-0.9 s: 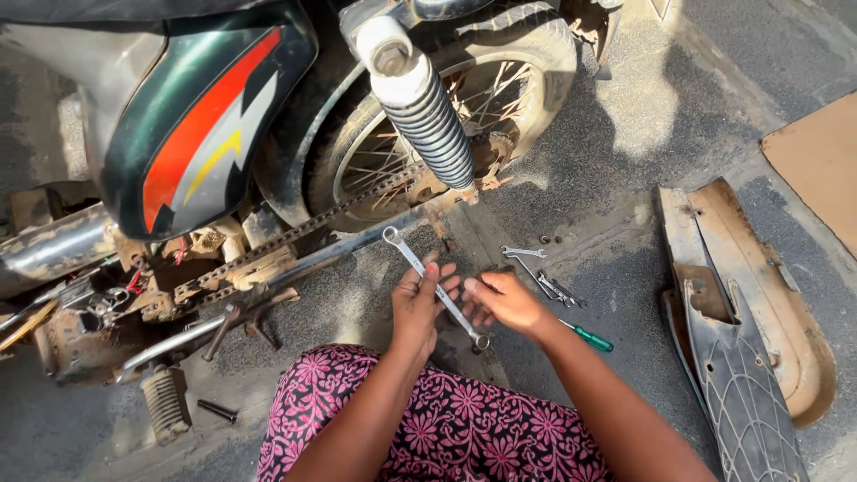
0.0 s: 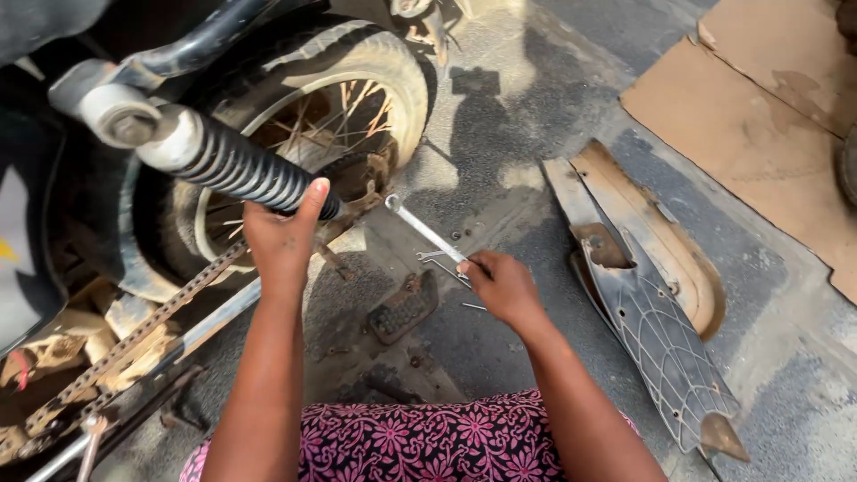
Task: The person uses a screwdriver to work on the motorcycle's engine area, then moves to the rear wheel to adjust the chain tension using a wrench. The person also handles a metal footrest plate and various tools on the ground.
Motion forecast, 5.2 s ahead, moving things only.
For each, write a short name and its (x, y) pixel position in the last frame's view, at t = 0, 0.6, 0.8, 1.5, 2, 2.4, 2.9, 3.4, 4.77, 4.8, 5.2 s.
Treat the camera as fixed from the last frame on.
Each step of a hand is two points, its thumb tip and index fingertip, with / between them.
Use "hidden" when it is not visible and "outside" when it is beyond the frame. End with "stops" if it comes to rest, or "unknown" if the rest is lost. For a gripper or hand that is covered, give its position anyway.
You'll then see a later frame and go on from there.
long silver ring wrench: (433, 237) (431, 239) (427, 242) (411, 246) (426, 243) (419, 242) (411, 245) (451, 239) (446, 226) stops
left hand: (318, 184)/(285, 173) (317, 189)/(292, 187) (317, 212)/(278, 186) (256, 305)/(244, 284) (248, 294)/(234, 280) (259, 286)/(251, 276) (273, 289)/(264, 276) (337, 197)/(310, 186) (325, 194)/(286, 181) stops
right hand: (460, 264)/(467, 266) (457, 263)/(464, 269) (454, 265)/(460, 271) (432, 264)/(439, 273) (448, 253)/(457, 249) (440, 258)/(451, 242) (433, 260)/(443, 248) (466, 247)/(474, 240) (463, 237)/(468, 229) stops

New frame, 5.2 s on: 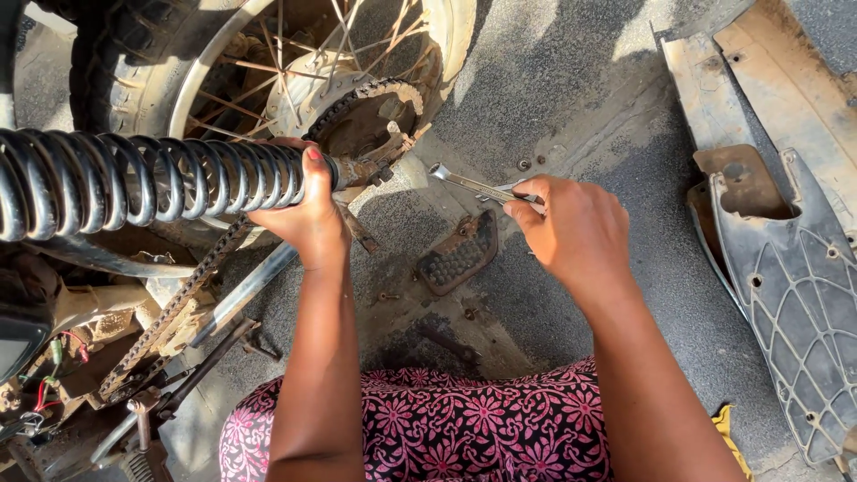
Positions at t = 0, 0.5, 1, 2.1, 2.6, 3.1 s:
long silver ring wrench: (487, 189) (495, 188) (498, 198) (484, 147) (459, 179) (454, 163)
left hand: (316, 150)/(270, 140) (314, 146)/(287, 146) (306, 214)/(217, 195) (328, 185)/(293, 179) (326, 188)/(284, 183) (324, 187)/(283, 181)
right hand: (508, 208)/(519, 191) (516, 205)/(528, 187) (514, 215)/(529, 195) (516, 181)/(527, 165) (484, 199)/(491, 183) (480, 185)/(484, 168)

